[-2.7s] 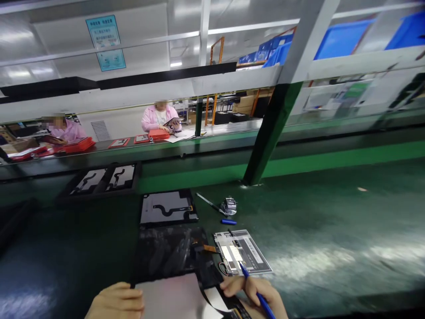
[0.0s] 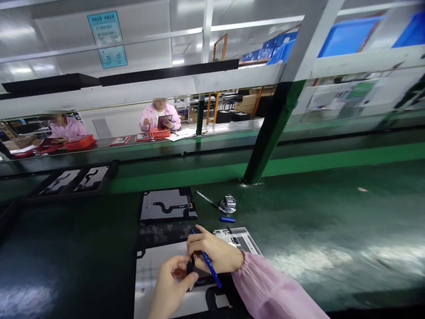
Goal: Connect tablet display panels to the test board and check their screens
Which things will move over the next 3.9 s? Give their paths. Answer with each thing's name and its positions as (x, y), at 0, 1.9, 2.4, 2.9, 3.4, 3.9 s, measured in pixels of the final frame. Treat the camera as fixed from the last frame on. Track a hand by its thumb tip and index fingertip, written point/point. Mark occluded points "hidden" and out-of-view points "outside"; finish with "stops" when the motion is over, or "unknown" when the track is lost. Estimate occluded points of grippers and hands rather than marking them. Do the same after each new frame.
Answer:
tablet display panel: (181, 280) (142, 174) stops
tablet display panel: (165, 235) (165, 235) (178, 247) (166, 264) (170, 262) (170, 259)
blue pen: (208, 261) (241, 227) (250, 230) (236, 242) (222, 244) (220, 249)
orange flex test cable: hidden (221, 234) (220, 239) (211, 239) (199, 241) (199, 246)
left hand: (197, 273)/(194, 263) (165, 201)/(162, 197) (169, 243)/(168, 234) (181, 304)/(180, 267) (171, 226)/(164, 236) (185, 251)/(179, 242)
right hand: (197, 259)/(193, 262) (232, 228)/(231, 235) (231, 225)/(233, 236) (213, 236)/(217, 249) (199, 236)/(205, 248) (196, 240)/(205, 251)

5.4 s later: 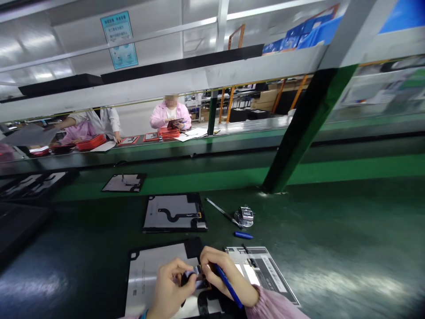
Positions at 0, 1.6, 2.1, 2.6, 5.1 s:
tablet display panel: (169, 282) (171, 286) (167, 288) (162, 289) (169, 293)
blue pen: (227, 284) (254, 278) (258, 276) (259, 276) outside
orange flex test cable: (205, 276) (215, 267) (215, 267) (215, 267) hidden
left hand: (196, 276)/(191, 277) (178, 282)/(168, 250) unknown
right hand: (199, 264)/(210, 276) (237, 256)/(234, 246) (241, 259)/(243, 247) (241, 259)/(239, 246) (238, 309)/(227, 308)

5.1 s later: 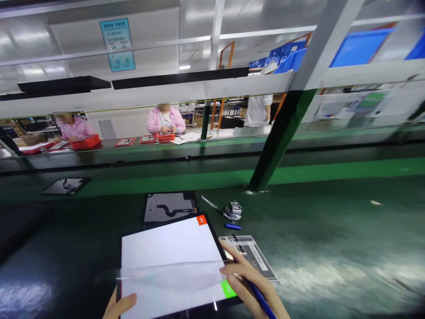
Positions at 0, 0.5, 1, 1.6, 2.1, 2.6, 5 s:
tablet display panel: (174, 269) hidden hidden (192, 270) (193, 273) (182, 271) (182, 295)
blue pen: (260, 298) (250, 253) (241, 250) (279, 271) (276, 270) (220, 295) hidden
clear protective film: (173, 279) (166, 269) (174, 271) (208, 196) (219, 202) hidden hidden
right hand: (231, 274)/(222, 277) (190, 222)/(178, 218) (212, 241)/(216, 249) (246, 230)/(244, 233) (255, 239)/(251, 242) (205, 274)/(196, 253) unknown

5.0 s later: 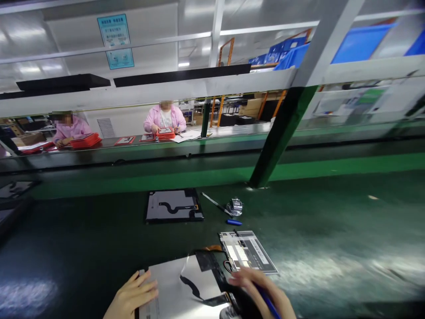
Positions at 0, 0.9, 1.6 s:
blue pen: hidden (266, 298) (221, 278)
left hand: (141, 293)/(162, 292) (188, 255)/(191, 265) (203, 278)/(207, 290)

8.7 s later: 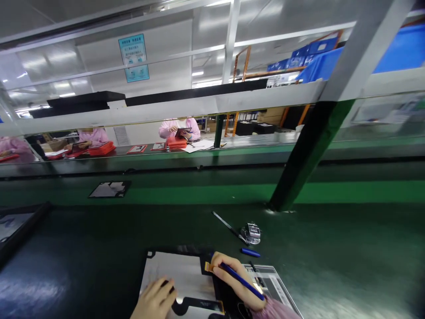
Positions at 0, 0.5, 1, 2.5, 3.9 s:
tablet display panel: (183, 288) (182, 286) (182, 285) (180, 288) (180, 277)
blue pen: (240, 280) (237, 285) (240, 284) (231, 296) (269, 295)
orange flex test cable: (210, 268) (206, 271) (213, 274) (208, 280) (223, 278)
right hand: (214, 266)/(219, 277) (207, 267)/(212, 282) (211, 264)/(219, 280) (206, 273)/(213, 285) (255, 272)/(249, 262)

